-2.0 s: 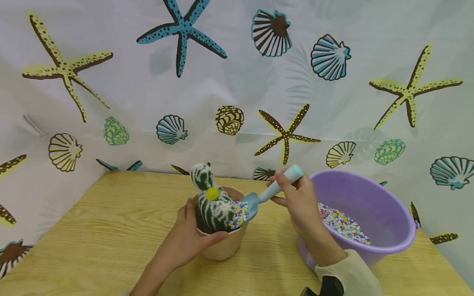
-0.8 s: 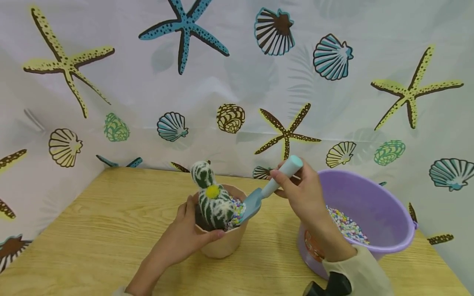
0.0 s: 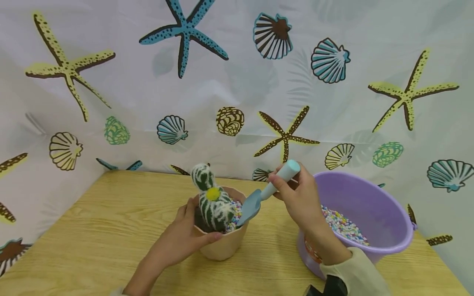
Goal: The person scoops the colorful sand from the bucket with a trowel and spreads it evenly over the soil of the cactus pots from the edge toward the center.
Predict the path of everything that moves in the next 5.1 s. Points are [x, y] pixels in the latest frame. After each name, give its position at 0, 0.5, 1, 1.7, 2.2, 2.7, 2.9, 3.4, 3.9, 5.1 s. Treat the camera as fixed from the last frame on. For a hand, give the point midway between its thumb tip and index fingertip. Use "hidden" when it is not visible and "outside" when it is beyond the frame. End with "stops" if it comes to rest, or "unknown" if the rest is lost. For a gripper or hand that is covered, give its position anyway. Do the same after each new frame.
light blue plastic trowel: [267, 192] [289, 188] [312, 186] [367, 179] [376, 192] [370, 197] [368, 199] [372, 203] [369, 203] [354, 199]
left hand: [199, 205] [201, 209] [204, 210] [211, 229] [250, 242] [284, 211] [287, 205] [299, 199] stops
right hand: [257, 171] [284, 164] [307, 163] [365, 158] [358, 170] [346, 173] [344, 176] [354, 174] [352, 176] [332, 178]

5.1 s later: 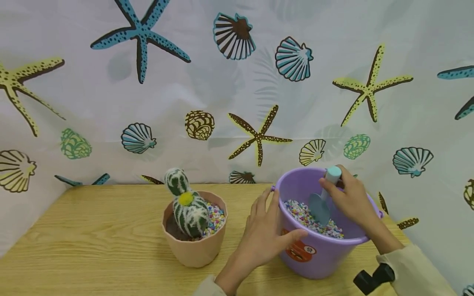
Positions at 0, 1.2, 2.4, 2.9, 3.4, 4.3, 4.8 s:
light blue plastic trowel: [324, 195] [323, 199] [334, 193] [337, 187] [327, 186] [305, 188] [291, 193]
left hand: [273, 200] [272, 200] [271, 202] [266, 208] [243, 233] [176, 228] [176, 209]
right hand: [303, 175] [317, 170] [339, 168] [344, 165] [336, 166] [316, 168] [306, 171]

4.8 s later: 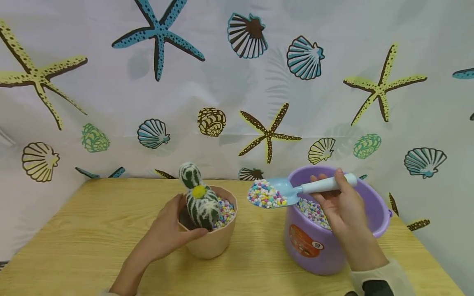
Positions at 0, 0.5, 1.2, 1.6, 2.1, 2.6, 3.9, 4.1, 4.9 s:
light blue plastic trowel: [301, 189] [296, 187] [286, 189] [279, 190] [275, 190] [264, 193] [239, 194] [234, 194] [240, 188]
cactus in a peach pot: [207, 220] [204, 220] [202, 220] [201, 222] [201, 222] [198, 223] stops
left hand: [189, 202] [187, 205] [184, 207] [182, 212] [180, 214] [178, 216] stops
right hand: [317, 167] [310, 167] [300, 168] [291, 168] [286, 168] [273, 168] [236, 168] [228, 169] [232, 165]

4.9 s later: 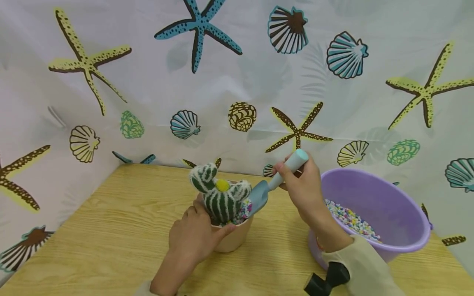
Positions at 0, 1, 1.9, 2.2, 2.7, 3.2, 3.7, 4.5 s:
light blue plastic trowel: [272, 185] [269, 188] [294, 179] [315, 178] [374, 171] [398, 192] [395, 205] [389, 208]
left hand: [206, 205] [204, 198] [205, 205] [216, 218] [254, 220] [282, 213] [299, 201] [313, 195]
right hand: [265, 161] [264, 164] [286, 158] [314, 154] [379, 146] [377, 162] [367, 166] [361, 174]

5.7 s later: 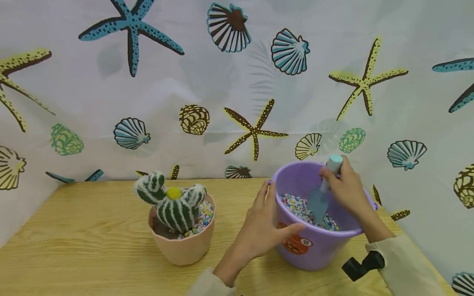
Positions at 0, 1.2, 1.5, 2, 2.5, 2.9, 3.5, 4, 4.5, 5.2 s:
light blue plastic trowel: [324, 188] [326, 184] [330, 180] [329, 180] [325, 179] [318, 180] [307, 185] [291, 190] [275, 195] [261, 195]
left hand: [270, 193] [269, 194] [269, 194] [268, 193] [259, 202] [249, 213] [213, 223] [179, 231] [155, 223] [161, 210]
right hand: [303, 164] [327, 163] [338, 164] [336, 164] [333, 164] [329, 163] [318, 165] [304, 170] [288, 173] [276, 173]

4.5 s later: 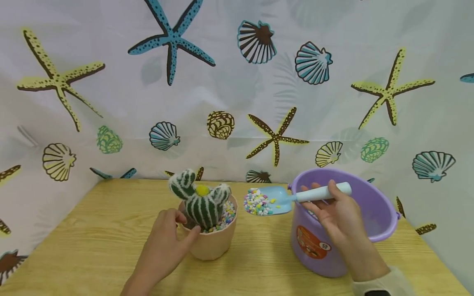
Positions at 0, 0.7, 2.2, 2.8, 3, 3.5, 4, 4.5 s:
light blue plastic trowel: [295, 197] [283, 197] [267, 195] [260, 198] [256, 201] [247, 200] [241, 197] [227, 192]
left hand: [185, 216] [189, 206] [186, 210] [183, 212] [183, 212] [186, 210] [188, 214] [189, 215]
right hand: [309, 177] [298, 176] [281, 173] [270, 175] [263, 177] [241, 179] [227, 179] [210, 176]

